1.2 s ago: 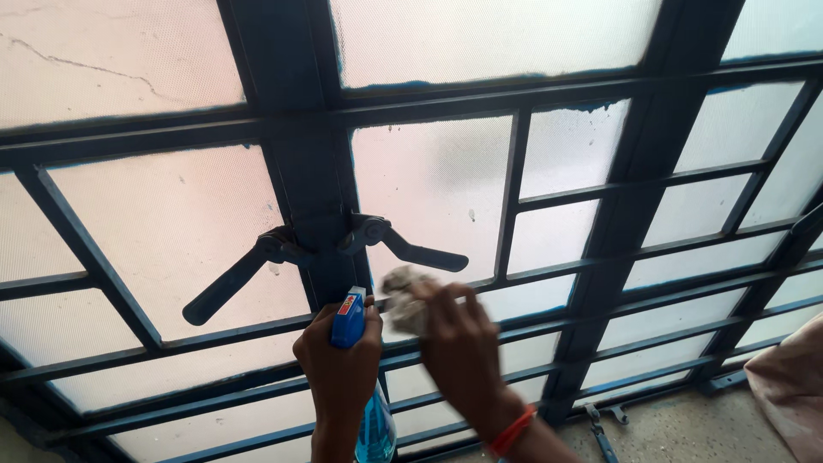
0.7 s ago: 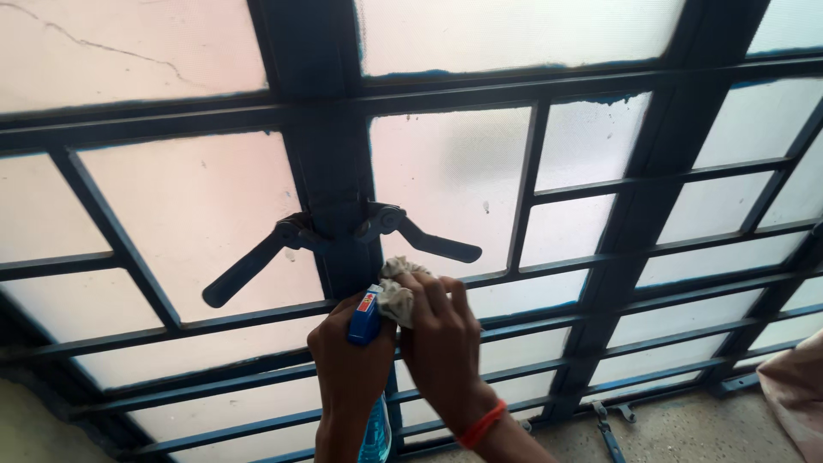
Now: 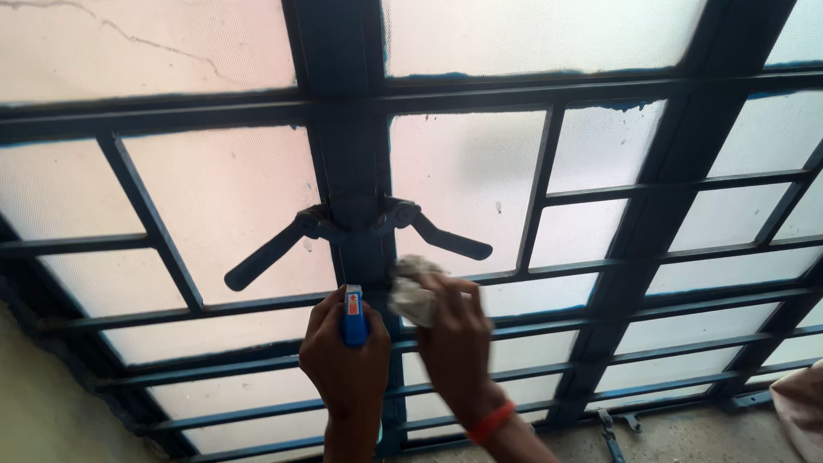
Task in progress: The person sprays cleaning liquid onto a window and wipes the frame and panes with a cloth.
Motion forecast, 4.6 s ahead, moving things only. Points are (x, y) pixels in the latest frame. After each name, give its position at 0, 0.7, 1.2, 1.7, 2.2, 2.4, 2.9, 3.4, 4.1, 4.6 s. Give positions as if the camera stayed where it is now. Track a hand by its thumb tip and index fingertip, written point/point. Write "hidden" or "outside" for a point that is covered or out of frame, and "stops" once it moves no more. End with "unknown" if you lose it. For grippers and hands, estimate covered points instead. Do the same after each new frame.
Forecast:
blue spray bottle: (359, 341) (349, 348) (341, 340) (333, 345) (341, 345) (344, 357) (385, 383) (396, 369) stops
off-white wiping cloth: (415, 291) (392, 293) (440, 296) (501, 288) (460, 319) (562, 314) (465, 323) (441, 369) (469, 362) (620, 339)
left hand: (364, 306)/(351, 299) (364, 311)/(350, 299) (346, 311)/(330, 296) (339, 308)/(329, 302) (352, 329)/(343, 330) (352, 339)/(347, 347) (394, 369)/(380, 365) (403, 358)/(390, 354) (400, 365)/(387, 350) (406, 351)/(395, 354)
right hand: (424, 306)/(432, 275) (394, 313)/(402, 284) (440, 309)/(451, 276) (507, 306)/(510, 275) (460, 335)/(462, 308) (559, 335)/(566, 305) (447, 353)/(450, 333) (435, 374)/(435, 341) (479, 350)/(490, 317) (611, 342)/(644, 309)

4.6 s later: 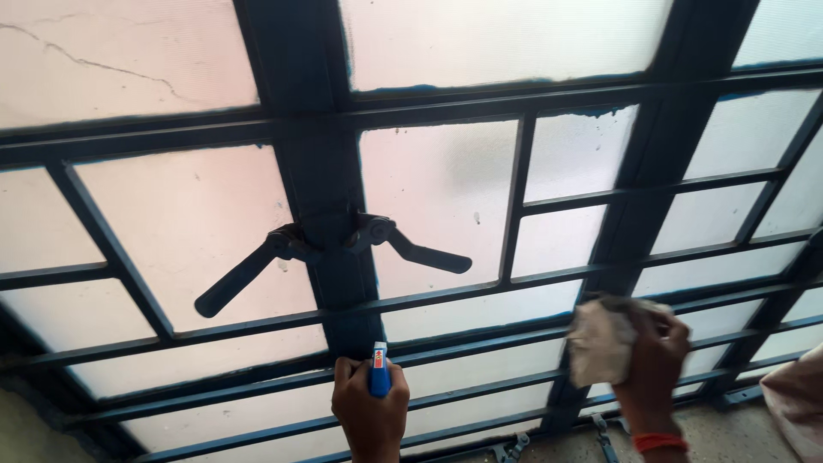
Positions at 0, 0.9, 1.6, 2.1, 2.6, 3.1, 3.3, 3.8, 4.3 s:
off-white wiping cloth: (607, 341) (575, 339) (418, 346) (572, 324) (533, 328) (452, 344) (562, 330) (563, 335) (461, 349)
left hand: (391, 365)/(380, 369) (394, 365)/(381, 367) (404, 376)/(381, 361) (388, 366)/(373, 364) stops
right hand: (598, 345)/(629, 309) (580, 328)/(611, 312) (416, 371)/(433, 333) (561, 337)/(572, 306) (522, 341)/(531, 314) (457, 364)/(454, 337) (557, 344)/(567, 315) (564, 352)/(578, 320) (461, 367)/(460, 337)

